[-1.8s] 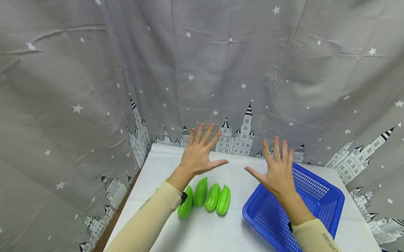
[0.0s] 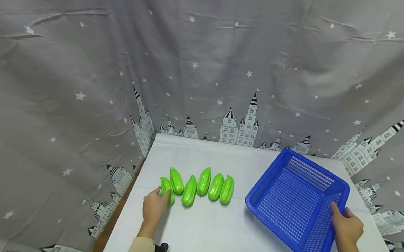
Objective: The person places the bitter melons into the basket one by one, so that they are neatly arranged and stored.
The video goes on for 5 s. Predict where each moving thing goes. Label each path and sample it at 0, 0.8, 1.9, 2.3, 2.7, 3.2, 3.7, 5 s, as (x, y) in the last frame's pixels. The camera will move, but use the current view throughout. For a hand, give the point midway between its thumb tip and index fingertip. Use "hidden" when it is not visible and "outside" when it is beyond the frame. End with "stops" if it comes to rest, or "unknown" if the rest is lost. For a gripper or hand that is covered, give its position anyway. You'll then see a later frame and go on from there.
green bitter melon: (167, 191) (156, 177) (207, 146) (233, 144) (264, 149) (296, 164) (293, 174) (285, 171)
left hand: (158, 188) (149, 179) (199, 148) (224, 147) (254, 151) (285, 166) (282, 175) (284, 173)

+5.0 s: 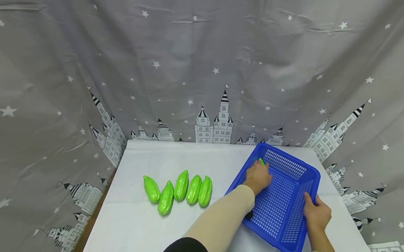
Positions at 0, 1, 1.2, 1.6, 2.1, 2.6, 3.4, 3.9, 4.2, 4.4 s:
green bitter melon: (151, 189) (151, 189) (151, 189) (151, 189) (151, 189) (151, 189) (149, 190) (149, 188) (147, 181) (148, 171)
left hand: (261, 168) (233, 145) (224, 144) (203, 144) (171, 151) (148, 162) (143, 194) (145, 196) (142, 188) (144, 178)

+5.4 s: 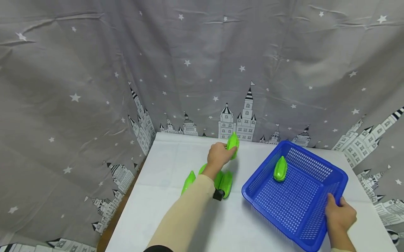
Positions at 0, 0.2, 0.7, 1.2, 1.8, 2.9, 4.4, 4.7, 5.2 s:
green bitter melon: (232, 145) (250, 146) (282, 153) (295, 167) (292, 168) (292, 176) (285, 182) stops
left hand: (225, 150) (242, 152) (272, 160) (284, 170) (282, 175) (281, 177) (222, 145) (196, 149) (181, 168)

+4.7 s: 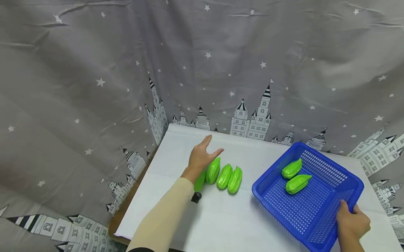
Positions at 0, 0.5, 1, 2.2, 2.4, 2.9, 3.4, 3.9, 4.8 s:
green bitter melon: (199, 181) (199, 181) (200, 178) (196, 178) (196, 178) (196, 176) (196, 172) (197, 172) (214, 157)
left hand: (210, 142) (194, 160) (194, 179) (188, 179) (188, 179) (189, 177) (188, 173) (189, 172) (205, 158)

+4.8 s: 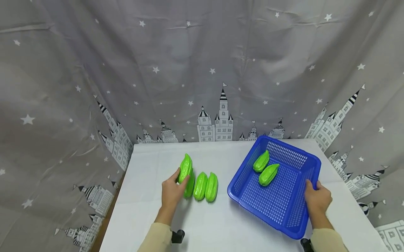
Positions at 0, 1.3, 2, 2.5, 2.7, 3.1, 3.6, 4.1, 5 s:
green bitter melon: (186, 169) (183, 167) (183, 164) (185, 159) (189, 156) (199, 154) (221, 153) (244, 157) (264, 172)
left hand: (177, 172) (176, 171) (175, 167) (176, 161) (181, 157) (192, 154) (213, 152) (234, 157) (255, 172)

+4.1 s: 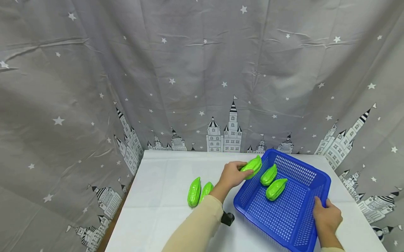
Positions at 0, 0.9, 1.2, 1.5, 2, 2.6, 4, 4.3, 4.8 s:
green bitter melon: (251, 167) (271, 184) (277, 193) (280, 194) (286, 198) (282, 197) (284, 200) stops
left hand: (242, 167) (263, 183) (267, 189) (270, 192) (275, 197) (271, 198) (268, 198) (268, 197) (270, 186)

